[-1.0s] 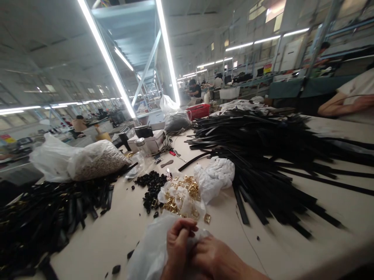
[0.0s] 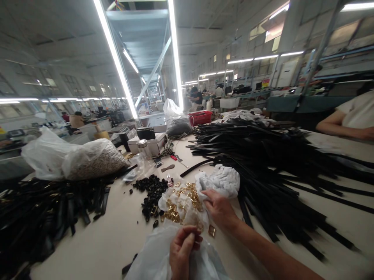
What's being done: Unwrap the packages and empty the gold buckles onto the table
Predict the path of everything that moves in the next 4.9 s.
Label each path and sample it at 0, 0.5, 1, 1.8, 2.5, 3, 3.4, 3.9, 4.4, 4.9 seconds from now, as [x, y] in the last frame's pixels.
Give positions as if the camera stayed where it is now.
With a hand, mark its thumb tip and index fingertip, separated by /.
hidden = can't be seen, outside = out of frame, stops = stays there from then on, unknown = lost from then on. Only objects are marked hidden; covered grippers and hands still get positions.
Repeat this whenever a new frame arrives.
white tissue wrapper: [205, 185] [189, 215] [186, 214] [192, 239] [194, 239] [190, 196] [192, 172] [191, 159] [195, 164] [189, 179]
left hand: [194, 232]/[196, 229] [185, 223]/[181, 215] [187, 225]/[183, 218] [182, 227]/[183, 220] [184, 229]/[191, 228] [171, 220]/[180, 219] [173, 220]/[184, 220] [175, 221]/[184, 221] stops
right hand: [207, 201]/[200, 194] [201, 219]/[196, 212] [199, 224]/[196, 215] [200, 228]/[194, 226] [194, 217]/[181, 213] [194, 176]/[206, 180] [194, 156]/[205, 163] [195, 140]/[207, 148] [194, 148]/[206, 157] [200, 149]/[212, 161]

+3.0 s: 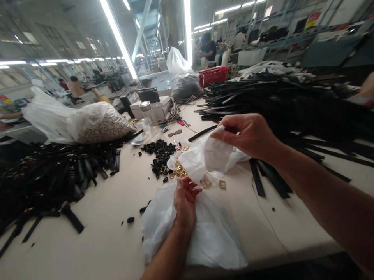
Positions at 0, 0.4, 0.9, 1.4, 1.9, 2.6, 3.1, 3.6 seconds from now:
white tissue wrapper: [205, 156] [206, 128] [213, 102] [225, 102] [223, 118] [211, 217] [172, 225] outside
left hand: [181, 178]/[190, 178] [183, 178]/[194, 179] [185, 179]/[193, 179] [188, 180]/[195, 180] [188, 179]/[195, 177] [158, 195]/[149, 185] [116, 212]/[127, 198] [146, 171]/[152, 162]
right hand: [210, 134]/[223, 139] [210, 112]/[224, 119] [216, 83]/[232, 95] [214, 94]/[229, 107] [229, 86]/[242, 108] [257, 217]/[245, 188] [220, 242]/[204, 234] [210, 267]/[193, 266]

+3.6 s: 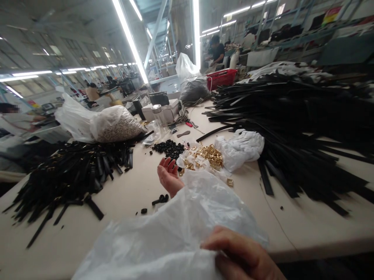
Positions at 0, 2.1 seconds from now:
left hand: [159, 166]/[164, 160] [188, 128]/[184, 132]

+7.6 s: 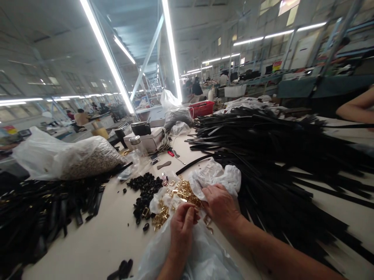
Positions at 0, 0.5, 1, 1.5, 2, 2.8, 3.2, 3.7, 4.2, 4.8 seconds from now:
white tissue wrapper: [200, 187] [184, 199] [189, 205] [193, 203] [182, 192] [169, 170] [169, 172] [165, 168] [169, 192] [199, 191]
left hand: [193, 208]/[195, 209] [184, 204]/[184, 199] [182, 207]/[182, 202] [176, 206]/[177, 203] [167, 202]/[179, 203] [177, 206]/[194, 221] [177, 205]/[193, 222] [173, 204]/[192, 220] unknown
right hand: [205, 198]/[202, 196] [197, 210]/[189, 205] [198, 209]/[191, 197] [206, 197]/[200, 189] [184, 164]/[198, 173] [179, 149]/[178, 157] [177, 151]/[176, 160] [189, 145]/[182, 151] [197, 160]/[190, 156] [223, 163]/[224, 175]

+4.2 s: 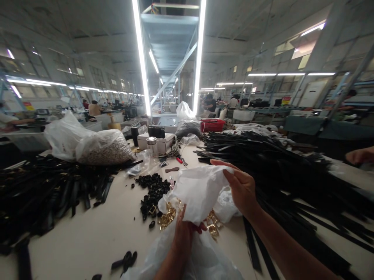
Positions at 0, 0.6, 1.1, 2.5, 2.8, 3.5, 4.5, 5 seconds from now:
white tissue wrapper: [198, 191] [217, 197] [217, 191] outside outside outside [205, 254] [205, 254]
right hand: [224, 169]/[215, 165] [243, 177]/[240, 188] [250, 183]/[244, 189] outside outside outside [192, 268]/[195, 268] [214, 199]/[215, 200]

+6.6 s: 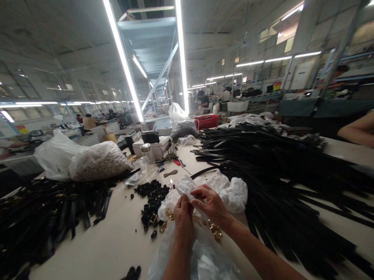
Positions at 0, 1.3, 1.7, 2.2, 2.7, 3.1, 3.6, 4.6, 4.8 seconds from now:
white tissue wrapper: [187, 189] [184, 193] [184, 197] [180, 196] [181, 196] [184, 193] [181, 187] [207, 238] [170, 272]
right hand: [192, 201]/[191, 195] [189, 178]/[185, 177] [200, 190]/[197, 177] [202, 178]/[200, 177] [200, 186]/[204, 187] [203, 170]/[204, 173] [203, 155]/[203, 159] [193, 142]/[191, 157] [192, 198]/[186, 205]

